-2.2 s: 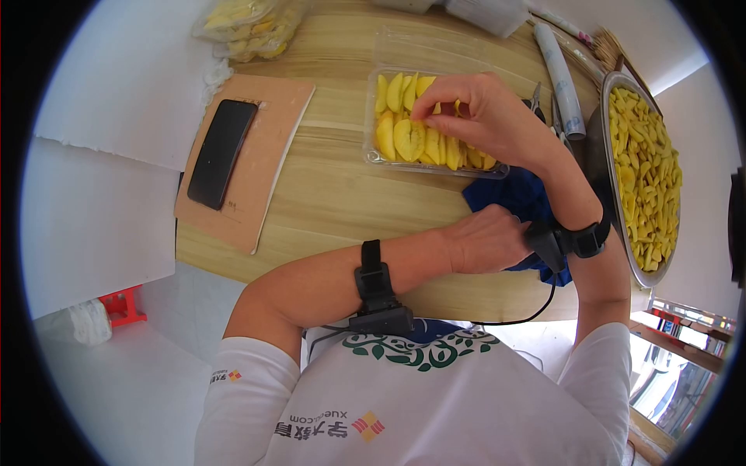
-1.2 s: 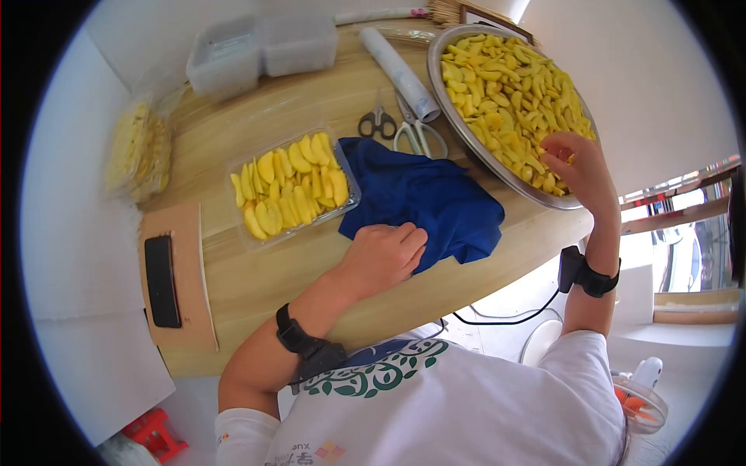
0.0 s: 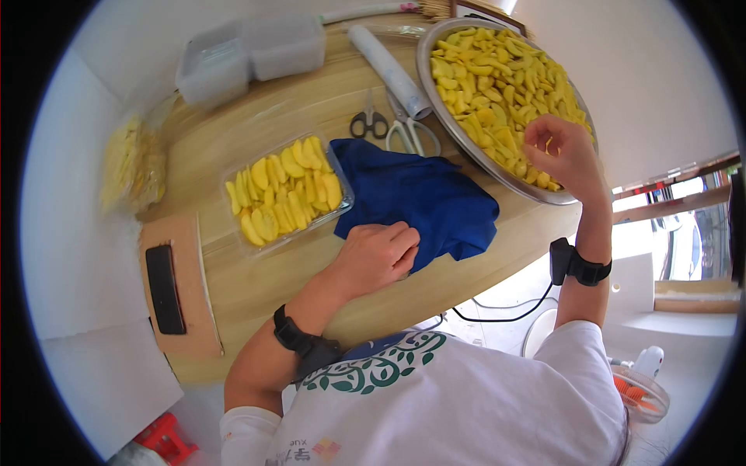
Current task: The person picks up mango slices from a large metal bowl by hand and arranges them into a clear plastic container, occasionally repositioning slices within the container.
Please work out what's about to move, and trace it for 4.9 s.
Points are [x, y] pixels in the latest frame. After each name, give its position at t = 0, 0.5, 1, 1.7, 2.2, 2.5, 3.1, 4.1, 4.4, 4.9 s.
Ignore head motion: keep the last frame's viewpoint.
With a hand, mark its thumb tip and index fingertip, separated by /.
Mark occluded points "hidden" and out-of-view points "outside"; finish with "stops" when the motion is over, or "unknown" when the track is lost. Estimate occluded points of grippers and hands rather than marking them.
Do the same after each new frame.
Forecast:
pale yellow mango slice: hidden [315, 167] [283, 179] [279, 187] [280, 189] [279, 195] [282, 192] [281, 196] [283, 196] [285, 191]
left hand: [417, 250]/[413, 247] [412, 250]/[409, 246] [414, 253]/[406, 246] [412, 254]/[398, 256] [411, 253]/[397, 257] [410, 253]/[396, 255] [412, 253]/[398, 255] [413, 251]/[402, 252] [412, 251]/[404, 251] [411, 247]/[408, 244]
right hand: [533, 153]/[538, 146] [326, 174]/[327, 166] [290, 187]/[282, 179] [282, 178]/[281, 172] [284, 181]/[288, 174] [284, 184]/[284, 180] [291, 180]/[283, 178] [288, 185]/[285, 179] [289, 182]/[285, 177] [298, 150]/[299, 146]

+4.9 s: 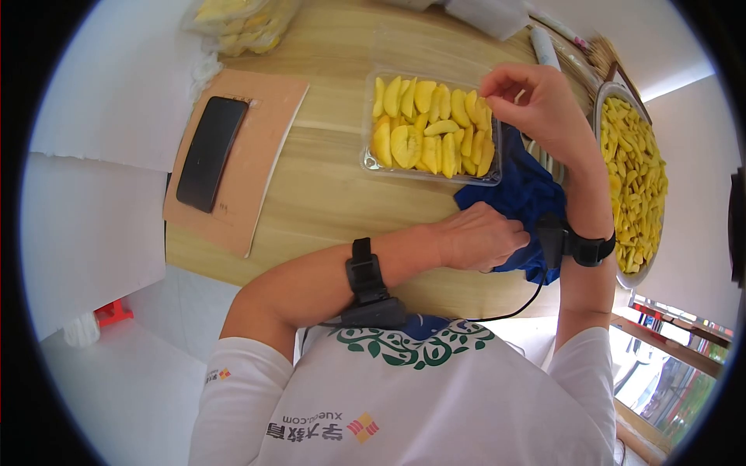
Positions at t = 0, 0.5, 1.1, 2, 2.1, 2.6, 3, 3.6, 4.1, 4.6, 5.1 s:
thin yellow mango slice: hidden hidden hidden hidden hidden hidden hidden [442, 146] [420, 153] [411, 150] [415, 160]
right hand: [500, 103]/[497, 99] [545, 141]/[541, 127] [523, 167]/[526, 157] [624, 209]/[628, 199] [640, 215]/[642, 206] [621, 214]/[623, 211] [622, 194]/[624, 190] [475, 148]/[478, 142] [449, 140]/[448, 134] [433, 143]/[425, 130] [436, 159]/[427, 149]

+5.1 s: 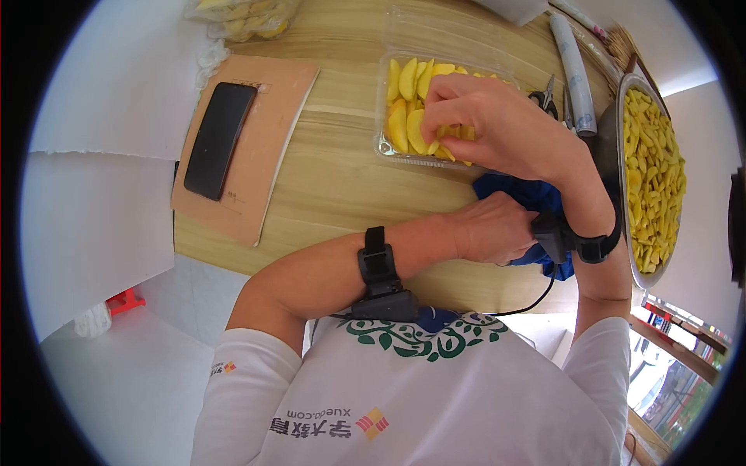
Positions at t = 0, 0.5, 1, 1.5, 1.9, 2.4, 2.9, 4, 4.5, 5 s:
blue cloth: [530, 197] [530, 197] [530, 197] [530, 197] [530, 197] [530, 197] [532, 185] [512, 199] [518, 201] [508, 210]
left hand: [524, 245]/[527, 238] [525, 245]/[525, 237] [531, 244]/[531, 237] [530, 243]/[532, 235] [528, 245]/[528, 235] [527, 246]/[528, 237] [545, 230]/[544, 218] [490, 227]/[497, 208] [485, 210]/[477, 204] [456, 209]/[465, 197]
right hand: [455, 145]/[445, 135] [453, 142]/[439, 135] [485, 157]/[470, 135] [482, 158]/[474, 138] [470, 157]/[465, 143] [540, 139]/[537, 119] [555, 198]/[553, 178] [537, 218]/[541, 198] [540, 182]/[536, 166] [550, 136]/[534, 118]

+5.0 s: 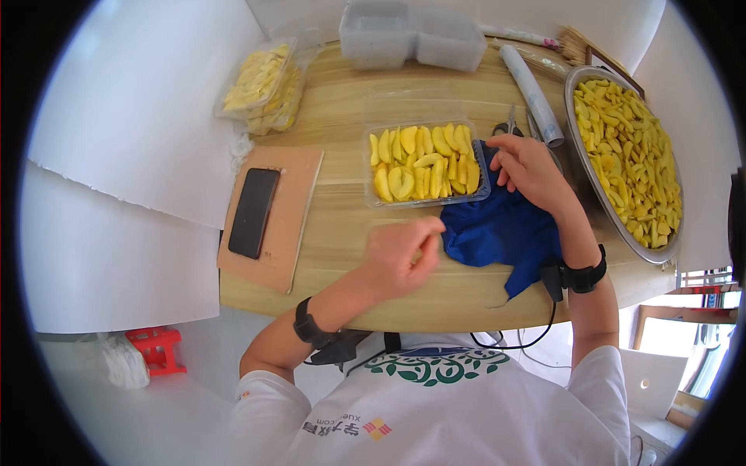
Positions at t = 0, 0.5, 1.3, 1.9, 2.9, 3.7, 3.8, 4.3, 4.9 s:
left hand: [435, 236]/[437, 223] [347, 140]/[356, 138] [342, 144]/[349, 138] [386, 110]/[389, 94] [613, 189]/[615, 182] [624, 212]/[621, 205] [623, 211]/[620, 204] [622, 212]/[620, 206] [638, 201]/[633, 190]
right hand: [509, 157]/[494, 148] [482, 153]/[468, 144] [478, 160]/[480, 152] [482, 158]/[487, 150] [498, 155]/[500, 149] [484, 156]/[484, 150] stops

